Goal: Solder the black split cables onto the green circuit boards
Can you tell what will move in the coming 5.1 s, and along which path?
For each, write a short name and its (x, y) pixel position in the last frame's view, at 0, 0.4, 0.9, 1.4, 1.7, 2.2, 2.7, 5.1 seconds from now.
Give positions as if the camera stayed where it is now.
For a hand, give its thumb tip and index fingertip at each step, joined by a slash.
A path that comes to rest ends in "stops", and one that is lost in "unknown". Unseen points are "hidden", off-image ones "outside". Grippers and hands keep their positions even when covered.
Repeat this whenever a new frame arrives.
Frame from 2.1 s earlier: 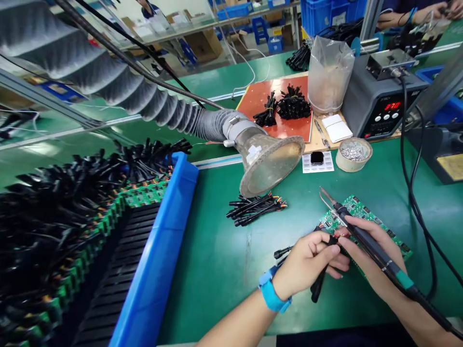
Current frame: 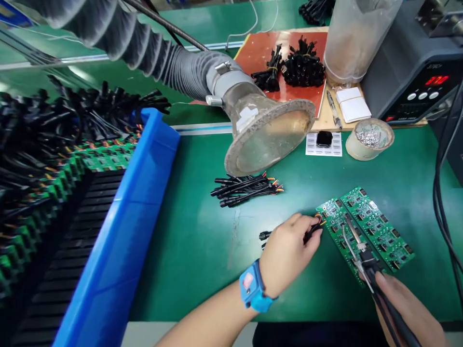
soldering iron: (370, 268) (372, 261) (361, 275) (359, 272) (360, 272) (362, 272) (362, 273) hidden
black split cable: (311, 231) (311, 225) (315, 228) (316, 227) (316, 227) (317, 227) (317, 227) (296, 260)
green circuit board: (342, 234) (342, 226) (347, 228) (345, 226) (345, 226) (345, 226) (345, 226) (340, 225)
right hand: (376, 318)/(369, 282) (377, 293)/(377, 267) (376, 294)/(363, 279) (373, 298)/(362, 276) (373, 297)/(364, 277) (370, 298)/(364, 279) (366, 300)/(360, 276) unknown

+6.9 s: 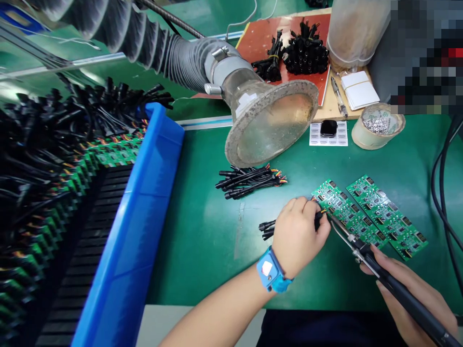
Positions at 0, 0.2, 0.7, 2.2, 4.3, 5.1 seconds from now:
soldering iron: (373, 262) (372, 263) (371, 262) (375, 260) (398, 236) (394, 242)
black split cable: (318, 221) (317, 221) (319, 221) (318, 221) (285, 242) (285, 242)
black split cable: hidden hidden hidden hidden (283, 201) (329, 263)
left hand: (323, 216)/(320, 217) (323, 216)/(320, 217) (322, 216)/(319, 218) (323, 219)/(321, 217) (293, 195)/(290, 182) (361, 251)/(341, 245)
right hand: (382, 290)/(374, 263) (378, 287)/(372, 262) (377, 284)/(370, 260) (383, 279)/(373, 257) (398, 257)/(387, 246) (360, 236)/(372, 218)

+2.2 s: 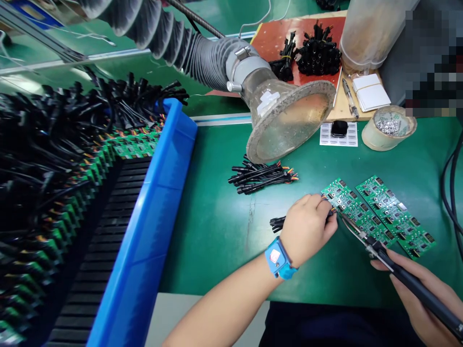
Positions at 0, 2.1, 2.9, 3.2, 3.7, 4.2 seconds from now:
soldering iron: (383, 256) (405, 235) (405, 238) (410, 239) (379, 242) (412, 249)
black split cable: (328, 217) (304, 232) stops
black split cable: hidden (298, 195) (341, 256) (359, 267) (349, 231) (330, 226)
left hand: (332, 215)/(330, 214) (308, 189)/(304, 177) (374, 244)/(352, 239) (371, 241)/(374, 252) (350, 238)/(355, 238) (347, 230)/(342, 220)
right hand: (391, 274)/(381, 254) (406, 254)/(395, 244) (371, 231)/(382, 215) (379, 230)/(387, 209) (365, 237)/(361, 227) (397, 271)/(405, 247)

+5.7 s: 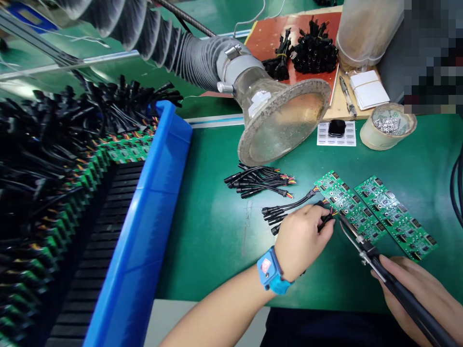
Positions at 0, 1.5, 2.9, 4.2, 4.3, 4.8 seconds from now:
soldering iron: (378, 264) (383, 263) (393, 258) (387, 261) stops
right hand: (381, 285)/(381, 261) (386, 286)/(384, 262) (393, 279)/(390, 256) (402, 276)/(380, 261) (400, 276)/(381, 261) (395, 284)/(388, 262)

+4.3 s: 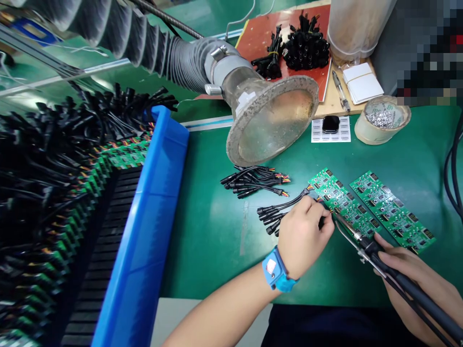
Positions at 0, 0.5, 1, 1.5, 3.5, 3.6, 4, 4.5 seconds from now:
soldering iron: (381, 256) (386, 255) (388, 255) (387, 258) hidden (421, 245) (396, 244) (399, 241)
black split cable: (322, 221) (323, 221) (319, 222) hidden (303, 231) stops
black split cable: hidden hidden hidden hidden (290, 218) (322, 244) (345, 266) (341, 264)
left hand: (326, 214)/(327, 218) (325, 214)/(325, 218) (328, 219)/(331, 222) (327, 216)/(328, 221) (298, 201)/(293, 206) (328, 225)/(317, 228) (360, 256)/(355, 247) (361, 249)/(352, 237)
right hand: (394, 272)/(374, 257) (392, 280)/(385, 258) (394, 269)/(393, 259) (389, 269)/(386, 258) unknown

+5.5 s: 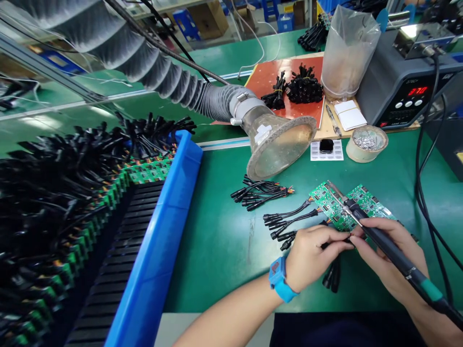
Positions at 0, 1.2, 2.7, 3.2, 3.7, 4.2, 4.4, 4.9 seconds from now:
soldering iron: (382, 241) (400, 250) (384, 280) (381, 280) (384, 280) (378, 277) (379, 277) (390, 275)
black split cable: (336, 258) (319, 249) (330, 240) (330, 240) (331, 240) (333, 236) (336, 236) hidden
left hand: (352, 247)/(353, 242) (341, 231)/(332, 221) (334, 241)/(335, 236) (335, 241)/(336, 236) (336, 242)/(336, 233) stops
right hand: (355, 239)/(362, 223) (370, 247)/(384, 237) (395, 302)/(387, 282) (390, 304)/(379, 281) (391, 304)/(381, 283) (387, 303)/(375, 279) (389, 300)/(376, 276) (395, 296)/(389, 276)

